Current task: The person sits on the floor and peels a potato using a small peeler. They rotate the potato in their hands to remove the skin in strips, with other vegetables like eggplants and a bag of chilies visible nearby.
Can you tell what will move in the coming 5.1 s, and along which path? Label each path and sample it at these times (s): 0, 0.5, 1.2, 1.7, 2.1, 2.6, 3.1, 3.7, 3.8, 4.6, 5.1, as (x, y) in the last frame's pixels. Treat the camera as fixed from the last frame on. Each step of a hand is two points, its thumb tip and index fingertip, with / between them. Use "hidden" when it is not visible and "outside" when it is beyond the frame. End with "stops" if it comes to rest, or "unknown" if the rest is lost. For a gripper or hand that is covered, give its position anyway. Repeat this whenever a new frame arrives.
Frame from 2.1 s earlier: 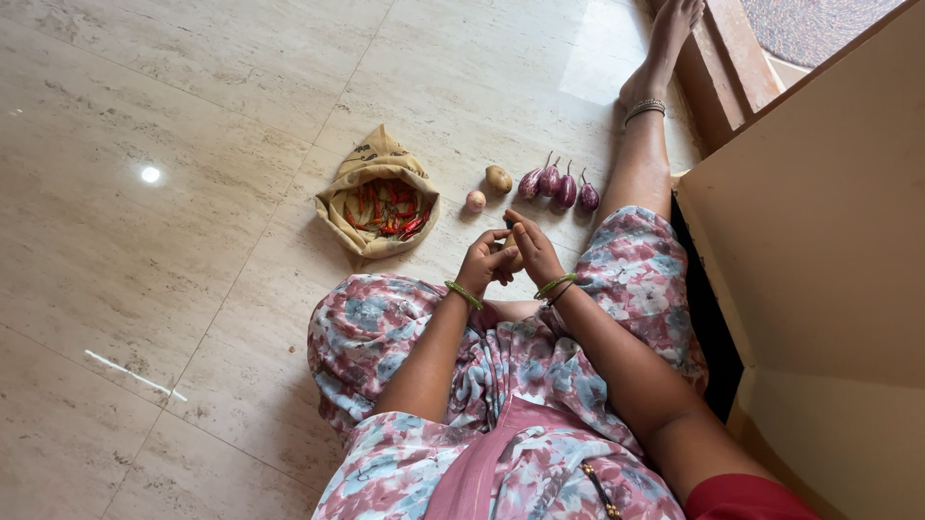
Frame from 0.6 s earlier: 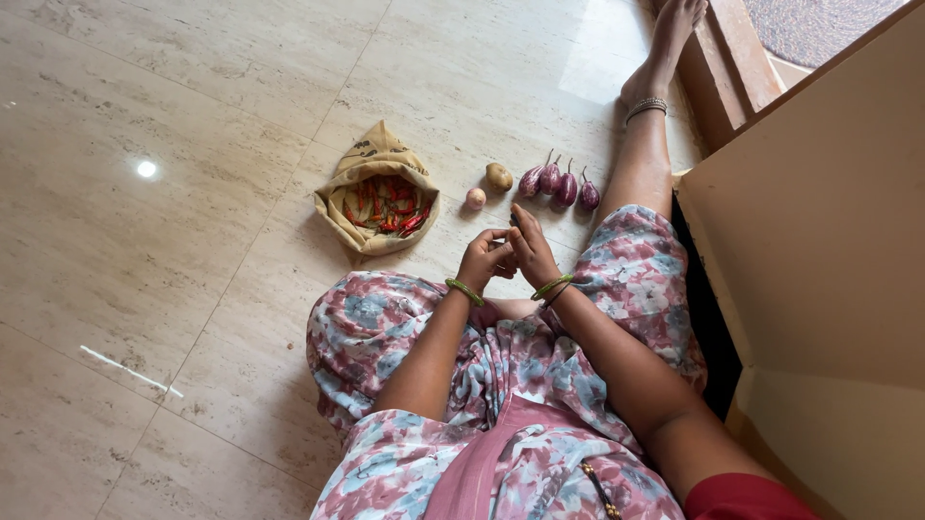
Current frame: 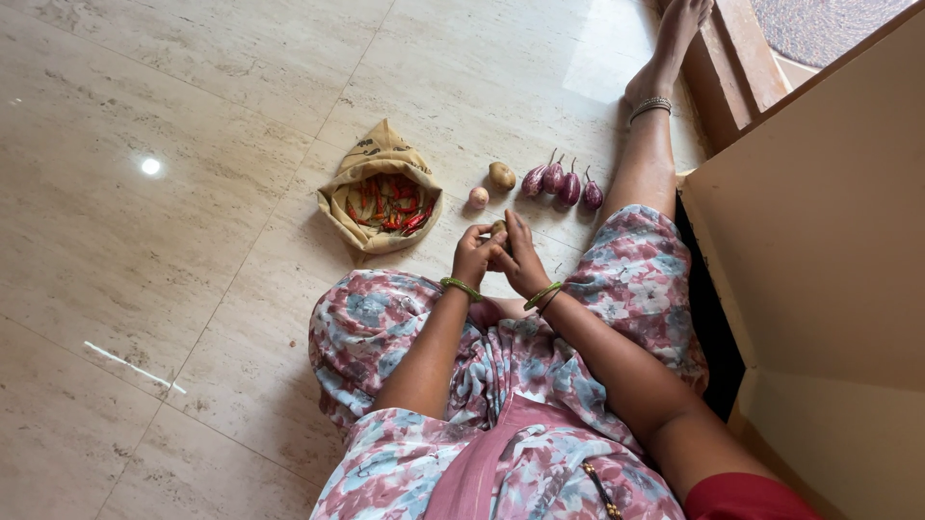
left hand: (500, 233)/(498, 228) (482, 227)/(473, 230) (511, 242)/(503, 222) (499, 232)/(504, 229) (504, 239)/(500, 229) (499, 244)/(499, 226) (505, 239)/(494, 223) (480, 223)/(475, 218) (485, 224)/(488, 217) (488, 226)/(482, 214) (494, 229)/(485, 213)
right hand: (493, 246)/(509, 210) (475, 267)/(492, 220) (515, 226)/(512, 208) (503, 235)/(512, 208) (505, 235)/(508, 207) (486, 252)/(500, 210) (500, 237)/(508, 206) (481, 260)/(505, 211) (496, 247)/(510, 206) (489, 250)/(507, 204) (499, 241)/(508, 202)

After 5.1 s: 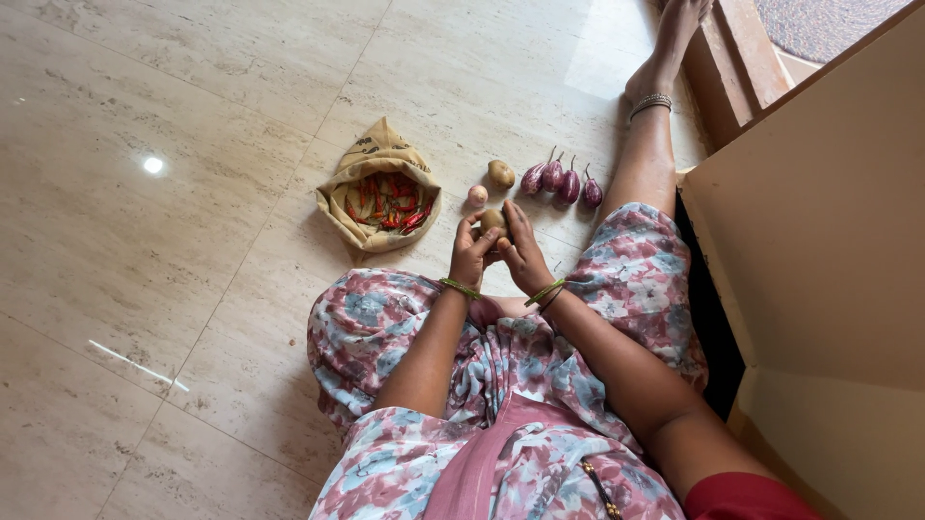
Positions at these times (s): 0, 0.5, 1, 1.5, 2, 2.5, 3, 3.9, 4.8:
light brown potato: (491, 224) (505, 227) (482, 219) (497, 227) (506, 238) (473, 221) (512, 232) (502, 232) (487, 222)
small dark peeler: hidden (514, 214) (498, 236) (506, 225) (514, 215) (493, 237) (518, 217) hidden (497, 243)
left hand: (493, 229)/(485, 213) (499, 231)/(506, 223) (479, 222)/(470, 211) (495, 229)/(492, 217) (502, 230)/(508, 224) (465, 216)/(464, 208) (515, 241)/(518, 225) (501, 235)/(506, 230) (491, 232)/(481, 214)
right hand: (498, 241)/(508, 202) (511, 231)/(516, 198) (489, 251)/(504, 208) (504, 239)/(509, 205) (514, 233)/(516, 199) (488, 253)/(496, 213) (517, 229)/(518, 199) (506, 238)/(516, 207) (483, 261)/(501, 214)

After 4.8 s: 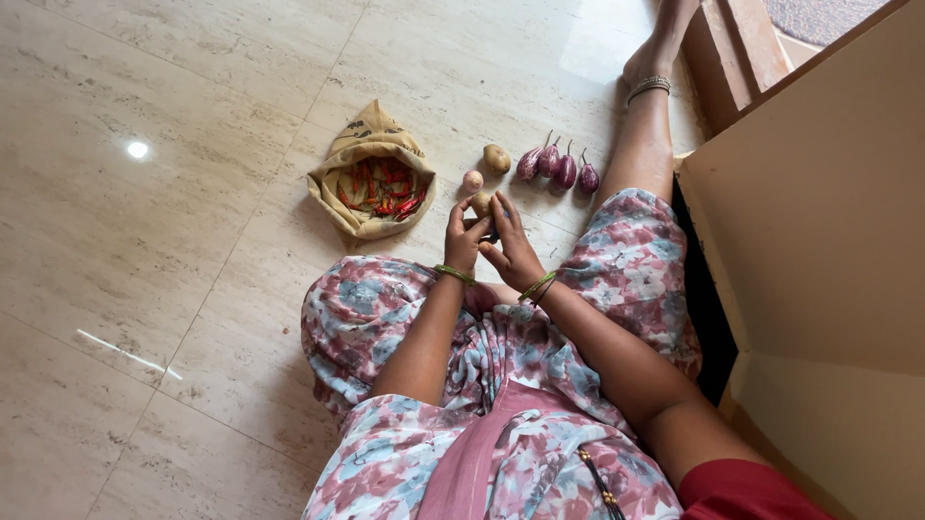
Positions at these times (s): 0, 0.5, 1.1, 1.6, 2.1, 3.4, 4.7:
light brown potato: (483, 207) (508, 208) (505, 212) (518, 210) (518, 216) (507, 224) (491, 208)
left hand: (487, 216)/(476, 198) (508, 222)/(503, 197) (499, 213)/(507, 212) (517, 219)/(520, 201) (523, 239)/(521, 207) (513, 240)/(514, 226) (503, 218)/(485, 201)
right hand: (479, 247)/(496, 198) (511, 216)/(517, 184) (511, 220)/(518, 189) (517, 212)/(528, 174) (513, 211)/(519, 178) (500, 230)/(506, 198) (501, 231)/(507, 193)

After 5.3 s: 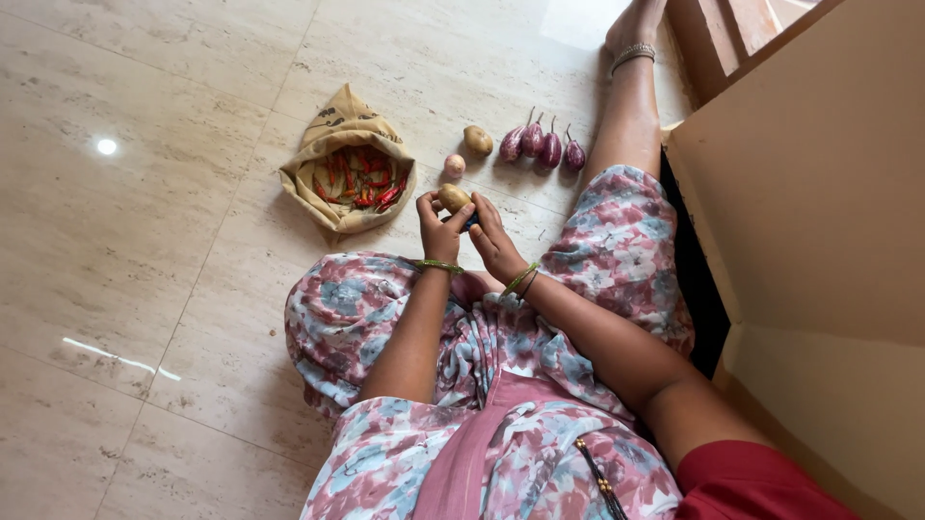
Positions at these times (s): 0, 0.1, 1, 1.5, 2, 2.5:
light brown potato: (454, 199) (460, 200) (479, 207) (492, 209) stops
small dark peeler: (471, 220) (474, 217) (498, 199) (507, 201) stops
left hand: (470, 201)/(442, 191) (473, 208)/(451, 194) (499, 215)/(475, 197) (503, 222)/(488, 196) (500, 220)/(501, 200) (490, 214)/(501, 203)
right hand: (472, 228)/(475, 195) (472, 223)/(479, 191) (512, 193)/(493, 183) (526, 189)/(499, 180) (526, 194)/(501, 183) (501, 209)/(510, 171)

